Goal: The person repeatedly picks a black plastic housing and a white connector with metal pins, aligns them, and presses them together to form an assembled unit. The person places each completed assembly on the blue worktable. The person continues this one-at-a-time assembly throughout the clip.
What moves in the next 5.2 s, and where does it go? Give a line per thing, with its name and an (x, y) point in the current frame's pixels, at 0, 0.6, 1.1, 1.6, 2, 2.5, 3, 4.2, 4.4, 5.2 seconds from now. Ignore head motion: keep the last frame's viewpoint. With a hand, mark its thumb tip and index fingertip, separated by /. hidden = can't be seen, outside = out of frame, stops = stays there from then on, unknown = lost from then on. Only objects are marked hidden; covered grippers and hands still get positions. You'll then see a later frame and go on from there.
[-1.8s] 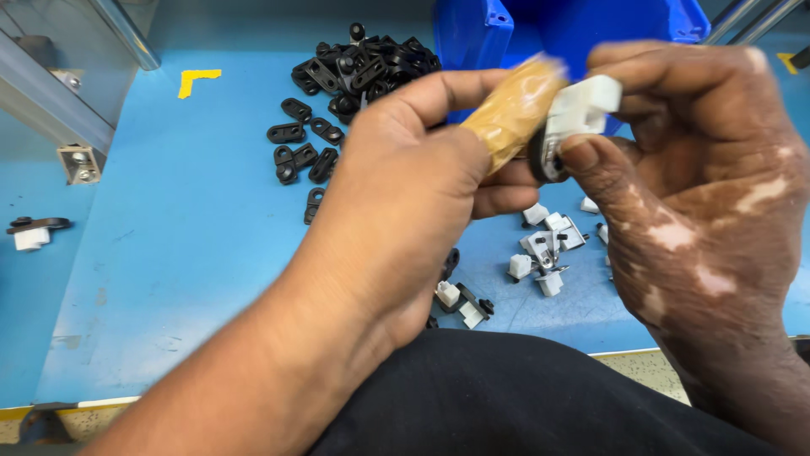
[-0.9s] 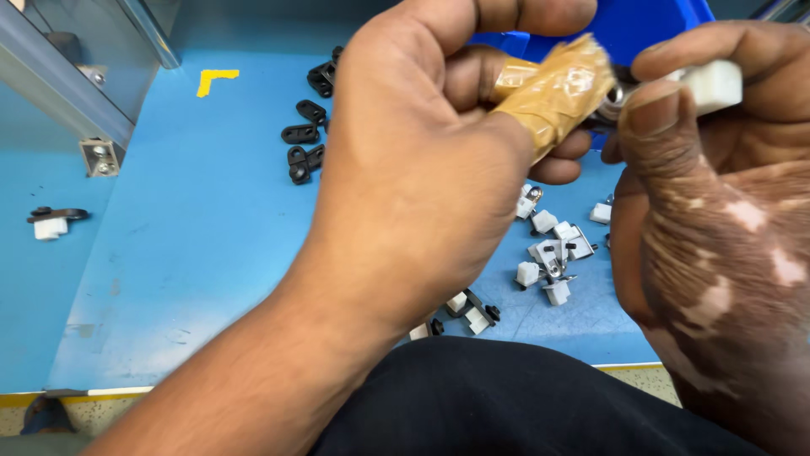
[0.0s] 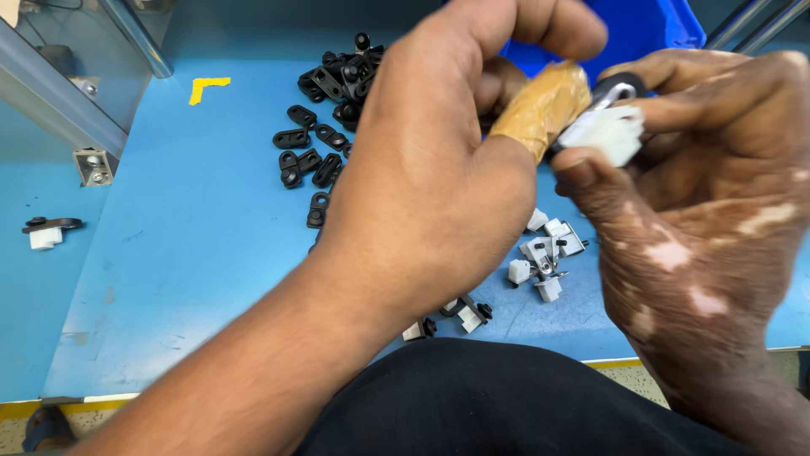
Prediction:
black and white assembled connector: (602, 124) (477, 282) (484, 285) stops
black plastic housing: hidden hidden (412, 116) (469, 170) (477, 151) (498, 134) (517, 150) (496, 122) (492, 116) (684, 104)
white connector with metal pins: (511, 205) (511, 205) (528, 178) (503, 147) (497, 149) (523, 103) (555, 94) (515, 96) (507, 122) (725, 154)
left hand: (549, 116)/(575, 54) (432, 187)/(452, 168) (453, 118)/(447, 108) (430, 174)/(462, 181) (441, 160)/(479, 172) (502, 135)/(511, 77) (507, 111)/(529, 77) (470, 101)/(481, 34) (507, 61)/(523, 1) (622, 162)/(594, 38)
right hand: (552, 146)/(642, 103) (468, 295)/(471, 262) (521, 194)/(533, 178) (508, 168)/(516, 132) (517, 168)/(509, 129) (522, 109)/(515, 88) (532, 130)/(588, 84) (512, 129)/(526, 96) (511, 155)/(543, 114) (628, 188)/(686, 127)

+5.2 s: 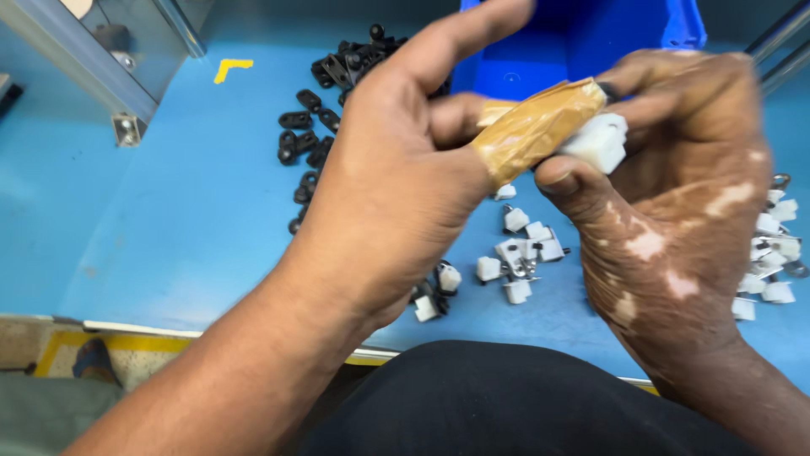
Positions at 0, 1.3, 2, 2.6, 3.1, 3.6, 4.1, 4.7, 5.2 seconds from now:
black and white assembled connector: (447, 277) (439, 258) (75, 181) hidden hidden hidden hidden hidden hidden
white connector with metal pins: (595, 142) (448, 250) hidden hidden hidden hidden hidden hidden hidden
black and white assembled connector: (428, 305) (432, 295) (99, 209) hidden hidden hidden hidden hidden hidden
black plastic housing: hidden hidden hidden (351, 278) (415, 268) (431, 162) (424, 141) (442, 126) (461, 110)
white connector with metal pins: hidden hidden hidden (538, 226) (489, 238) (457, 163) (459, 114) (462, 106) (515, 96)
left hand: (536, 152)/(525, 27) (414, 287)/(420, 236) (96, 210)/(48, 139) (360, 296)/(341, 272) (397, 290)/(411, 254) (393, 164)/(422, 189) (406, 134)/(427, 88) (440, 131)/(454, 87) (420, 130)/(429, 92)
right hand: (533, 176)/(610, 122) (463, 268)/(481, 239) (105, 174)/(99, 147) (543, 252)/(547, 240) (491, 265)/(501, 240) (461, 193)/(465, 152) (463, 144)/(471, 107) (444, 137)/(491, 87) (492, 102)/(552, 82)

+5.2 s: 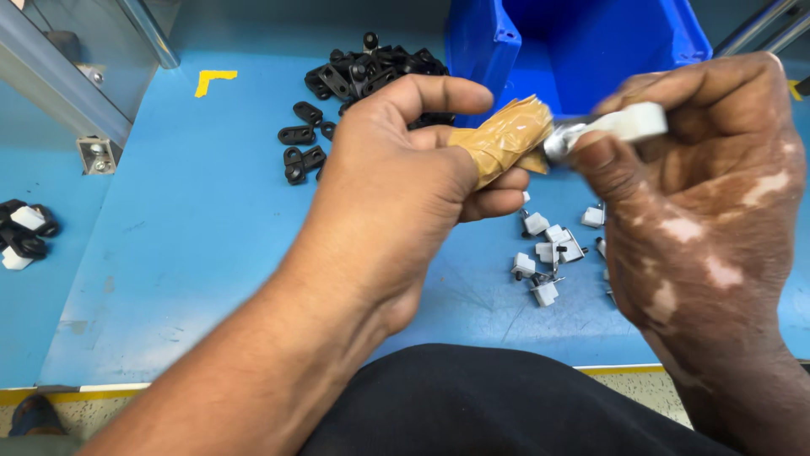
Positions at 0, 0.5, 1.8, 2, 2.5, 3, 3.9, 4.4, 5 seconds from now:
black plastic housing: (557, 137) (578, 140) (564, 169) (535, 179) (462, 303) stops
white connector with metal pins: (623, 124) (646, 129) (570, 194) (545, 201) (449, 308) stops
black plastic housing: hidden hidden hidden hidden hidden (471, 227) (494, 172) (523, 158) (552, 145)
white connector with metal pins: (524, 265) (524, 265) (524, 265) (524, 265) (525, 261) (521, 205) (542, 178) (547, 129) (598, 128)
left hand: (487, 153)/(485, 112) (528, 127)/(528, 91) (518, 165)/(532, 129) (478, 215)/(492, 179) (416, 226)/(413, 207) (443, 217)/(463, 205) (453, 197)/(494, 203) (529, 156)/(537, 95) (518, 149)/(529, 108)
right hand: (587, 128)/(645, 107) (614, 149)/(638, 119) (524, 224)/(606, 178) (520, 238)/(564, 199) (511, 275)/(512, 237) (530, 195)/(531, 179) (544, 199)/(551, 164) (542, 151)/(542, 127) (577, 155)/(635, 107)

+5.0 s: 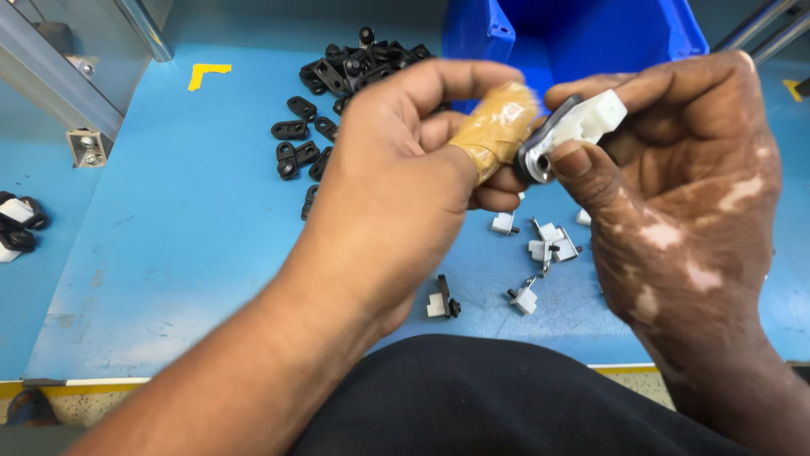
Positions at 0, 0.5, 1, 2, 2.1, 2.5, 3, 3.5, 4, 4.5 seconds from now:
black plastic housing: (542, 139) (570, 135) (564, 158) (552, 204) (572, 199) (602, 191) (565, 221) (476, 283) stops
white connector with metal pins: (587, 122) (644, 118) (593, 129) (568, 223) (571, 229) (598, 228) (576, 235) (465, 286) stops
black plastic housing: hidden hidden hidden hidden hidden hidden hidden (432, 197) (410, 161) (447, 224)
white connector with metal pins: (525, 300) (525, 300) (525, 300) (525, 300) (525, 300) (525, 300) (525, 300) (522, 297) (520, 295) (525, 230)
left hand: (508, 144)/(520, 102) (547, 108)/(543, 61) (514, 126)/(518, 51) (513, 182)/(521, 130) (515, 190)/(528, 127) (530, 206)/(541, 134) (522, 193)/(550, 110) (431, 212)/(436, 190) (435, 182)/(418, 140) (437, 213)/(448, 195)
right hand: (566, 149)/(626, 101) (579, 120)/(610, 100) (554, 163)/(575, 107) (508, 248)/(592, 176) (504, 250)/(590, 177) (530, 248)/(614, 176) (510, 253)/(579, 188) (455, 290)/(464, 257) (506, 307)/(503, 285) (535, 221)/(519, 224)

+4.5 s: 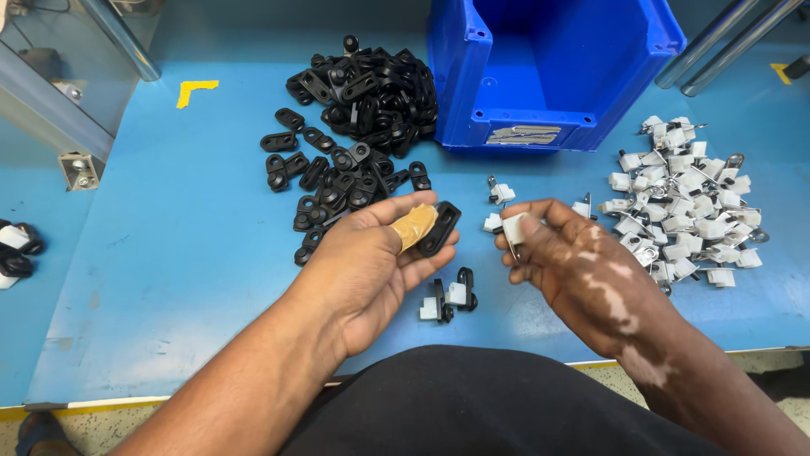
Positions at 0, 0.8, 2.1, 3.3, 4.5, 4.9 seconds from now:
black plastic housing: (438, 228) (470, 190) (668, 226) (551, 132) (545, 149) (510, 199)
white connector with metal pins: (515, 231) (500, 189) (687, 194) (613, 131) (545, 168) (519, 207)
left hand: (426, 219)/(437, 200) (443, 210)/(475, 207) (605, 197)/(613, 179) (521, 127)/(525, 105) (517, 152)/(519, 119) (471, 200)/(457, 185)
right hand: (525, 221)/(511, 224) (507, 218)/(505, 186) (676, 219)/(693, 176) (576, 148)/(589, 131) (510, 209)/(563, 155) (493, 237)/(517, 202)

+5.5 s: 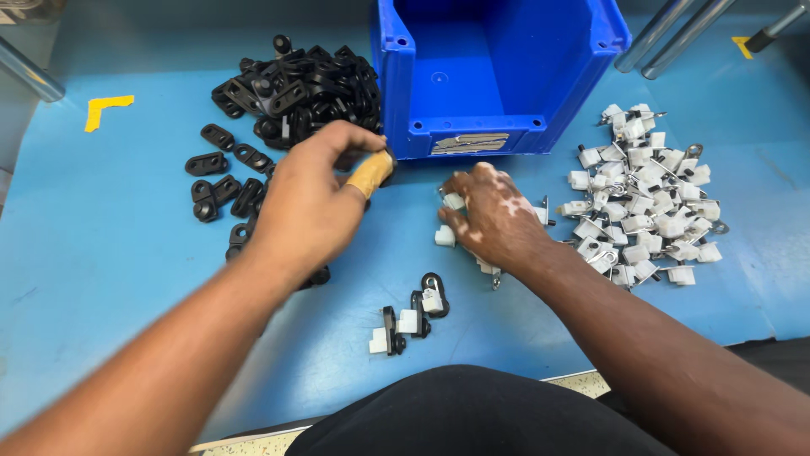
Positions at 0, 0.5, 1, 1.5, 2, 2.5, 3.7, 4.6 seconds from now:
black plastic housing: (377, 160) (442, 227) (451, 196) (469, 168) (511, 198) (516, 201) (463, 177) (416, 222)
white connector with metal pins: (453, 200) (470, 188) (488, 185) (507, 178) (526, 155) (548, 164) (514, 163) (438, 211)
left hand: (363, 187)/(373, 153) (404, 231)/(433, 206) (424, 190)/(455, 196) (428, 192)/(464, 194) (501, 180)/(513, 146) (495, 176)/(507, 166) (446, 151)/(438, 140) (429, 200)/(427, 129)
right hand: (439, 211)/(446, 180) (473, 212)/(475, 193) (486, 210)/(486, 168) (514, 198)/(511, 158) (523, 179)/(521, 156) (538, 200)/(571, 146) (473, 179)/(495, 148) (415, 248)/(458, 184)

